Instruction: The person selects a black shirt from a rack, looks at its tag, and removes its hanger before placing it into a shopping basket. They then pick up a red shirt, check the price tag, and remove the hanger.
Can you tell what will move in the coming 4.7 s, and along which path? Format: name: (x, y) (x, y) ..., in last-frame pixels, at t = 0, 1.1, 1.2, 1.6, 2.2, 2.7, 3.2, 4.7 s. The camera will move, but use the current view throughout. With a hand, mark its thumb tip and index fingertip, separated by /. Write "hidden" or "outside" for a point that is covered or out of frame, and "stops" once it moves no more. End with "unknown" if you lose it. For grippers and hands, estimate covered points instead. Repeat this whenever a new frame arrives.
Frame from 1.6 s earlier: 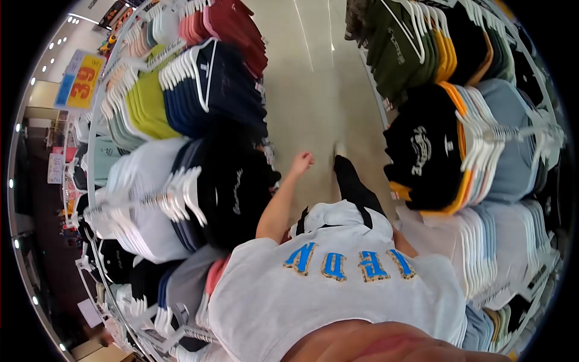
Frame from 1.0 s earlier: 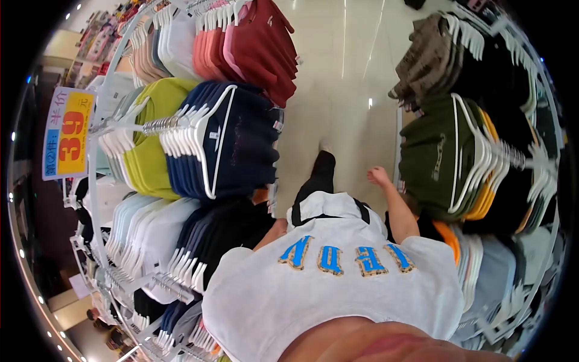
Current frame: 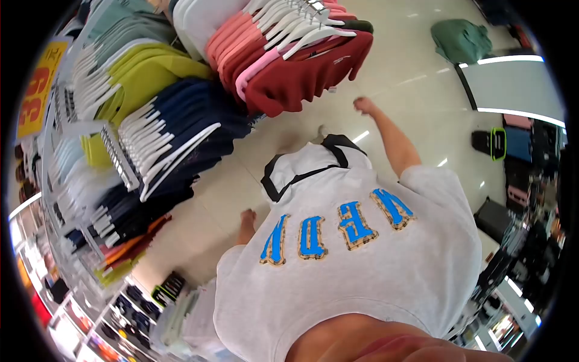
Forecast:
dark red T-shirt: (306, 74) (314, 83) (317, 83) (309, 92) (304, 87) (307, 85) (312, 88) (322, 100)
left hand: (255, 208)/(252, 211) (353, 124)/(345, 117) (354, 124)/(347, 117) (344, 124)/(337, 124) (355, 98)/(347, 96) (365, 116)/(349, 109) (376, 117)/(374, 117) (383, 122)/(380, 124)
right hand: (353, 107)/(356, 105) (353, 100)/(345, 100) (355, 101)/(346, 101) (366, 133)/(357, 120) (344, 100)/(342, 105) (355, 95)/(352, 102) (363, 94)/(352, 94) (378, 102)/(365, 94)

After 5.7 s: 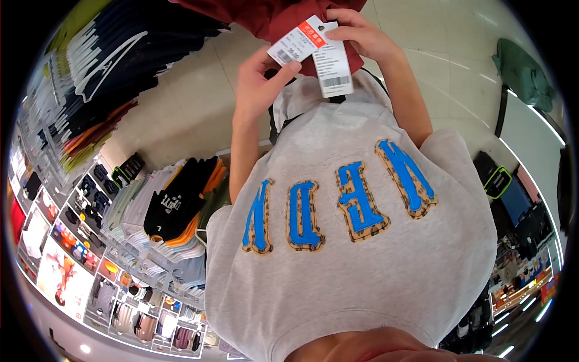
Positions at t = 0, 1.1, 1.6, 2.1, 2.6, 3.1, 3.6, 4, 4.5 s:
dark red T-shirt: (262, 14) (258, 10) (263, 6) outside outside stops
left hand: (289, 58)/(285, 49) (277, 44)/(265, 30) (294, 56)/(288, 42) (293, 45)/(291, 33) outside outside outside outside outside
right hand: (330, 33)/(318, 19) (321, 32)/(306, 22) (309, 34)/(311, 32) (326, 41)/(328, 37) (336, 45)/(334, 40) (341, 61)/(338, 68) (341, 62)/(338, 71) (341, 63)/(337, 72) (334, 65)/(332, 74)

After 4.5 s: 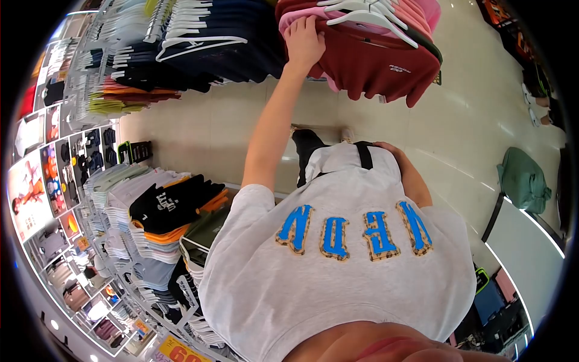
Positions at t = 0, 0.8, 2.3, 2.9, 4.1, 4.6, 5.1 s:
dark red T-shirt: (366, 65) (366, 65) (376, 69) (393, 70) (344, 72) (348, 80) (349, 83)
white plastic hanger: (369, 18) (369, 18) (356, 20) outside outside (251, 2) (249, 7)
left hand: (322, 33)/(315, 20) (313, 127)/(304, 113) (322, 38)/(315, 35) (295, 29)/(292, 23) (236, 72)/(234, 73) (237, 78)/(235, 80) (238, 82)/(236, 82)
right hand: (371, 145)/(366, 152) (372, 145)/(367, 152) (393, 116)/(398, 117) (388, 115)/(403, 104) (409, 109)/(408, 98) (407, 117)/(404, 106) (407, 118)/(404, 107)

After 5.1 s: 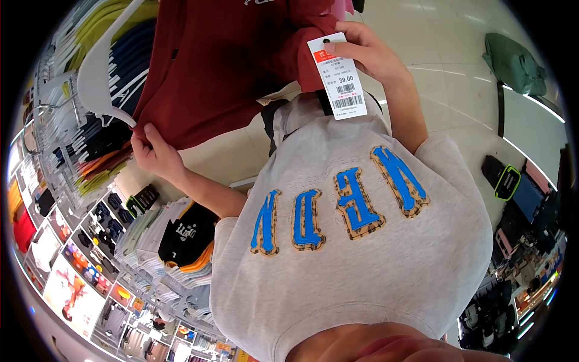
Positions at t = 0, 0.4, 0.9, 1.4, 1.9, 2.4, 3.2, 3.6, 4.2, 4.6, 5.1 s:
dark red T-shirt: (226, 59) (228, 59) (220, 68) (201, 83) (204, 70) (194, 87) (208, 72) (203, 76) (202, 85) (204, 84) (207, 81)
white plastic hanger: (94, 80) (97, 82) (94, 91) (102, 114) (93, 103) (62, 198) (74, 106) (73, 122) (72, 137) (73, 129) (79, 123)
left hand: (146, 124)/(147, 123) (147, 124)/(147, 122) (145, 130)/(143, 128) (145, 137)/(141, 136) (139, 127)/(135, 126) (108, 180)/(104, 172) (137, 136)/(140, 139) (137, 143)/(141, 144) (137, 152)/(144, 153) (139, 146)/(146, 149) (140, 142)/(148, 147)
right hand: (331, 47)/(324, 37) (330, 48)/(322, 38) (338, 58)/(333, 59) (383, 125)/(384, 125) (380, 120)/(381, 119) (318, 36)/(318, 18) (311, 24)/(307, 33) (309, 30)/(302, 31) (298, 40)/(290, 43) (300, 40)/(296, 44) (302, 35)/(297, 35)

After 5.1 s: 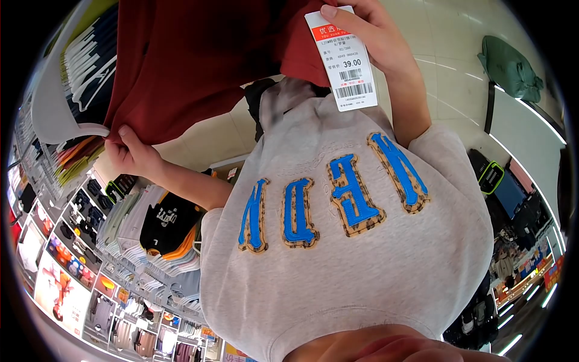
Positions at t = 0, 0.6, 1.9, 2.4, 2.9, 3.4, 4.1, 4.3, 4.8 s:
dark red T-shirt: (201, 52) (203, 50) (259, 56) (292, 43) (228, 48) (242, 72) (281, 75) (279, 78) (251, 86)
white plastic hanger: (51, 110) (54, 105) (268, 18) outside (227, 72) (254, 66) outside outside outside
left hand: (119, 125)/(127, 131) (121, 122)/(127, 125) (209, 64)/(204, 50) (255, 51)/(229, 15) (220, 58)/(197, 35) (193, 80)/(177, 66) (277, 89)/(289, 81) (294, 91)/(305, 88) (287, 102)/(299, 103)
right hand: (321, 11)/(313, 10) (320, 12)/(309, 14) (298, 31)/(297, 26) outside (264, 74)/(270, 63) (297, 64)/(303, 64) outside/(315, 8) outside outside

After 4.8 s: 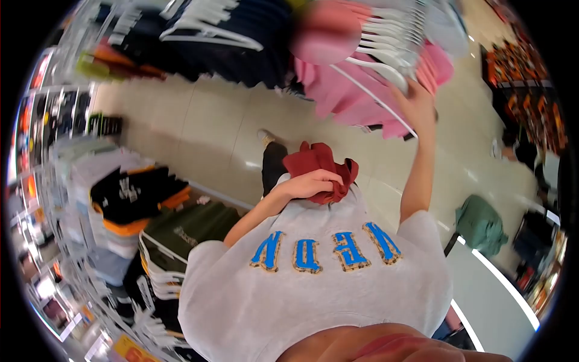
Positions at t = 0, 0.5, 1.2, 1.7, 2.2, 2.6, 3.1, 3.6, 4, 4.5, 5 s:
dark red T-shirt: (321, 166) (242, 153) (117, 128) (64, 119) (52, 102) (47, 80) (50, 76) (54, 74) (54, 75) (51, 78) (51, 81)
white plastic hanger: (385, 72) (335, 60) hidden hidden hidden hidden hidden hidden hidden hidden hidden
left hand: (336, 191)/(341, 196) (224, 136)/(231, 133) (108, 151)/(108, 150) (59, 137)/(59, 132) (40, 120)/(41, 115) (45, 81)/(44, 80) (45, 79)/(45, 76) (53, 81)/(54, 79) (52, 83)/(52, 81) (52, 80)/(50, 81) (48, 80)/(47, 79)
right hand: (398, 93)/(404, 91) (267, 151)/(262, 144) (127, 90)/(125, 95) (70, 93)/(70, 94) (50, 79)/(51, 80) (46, 75)/(47, 76) (53, 69)/(53, 67) (51, 70)/(51, 69) (51, 68)/(52, 66) (48, 75)/(48, 76) (53, 80)/(52, 79)

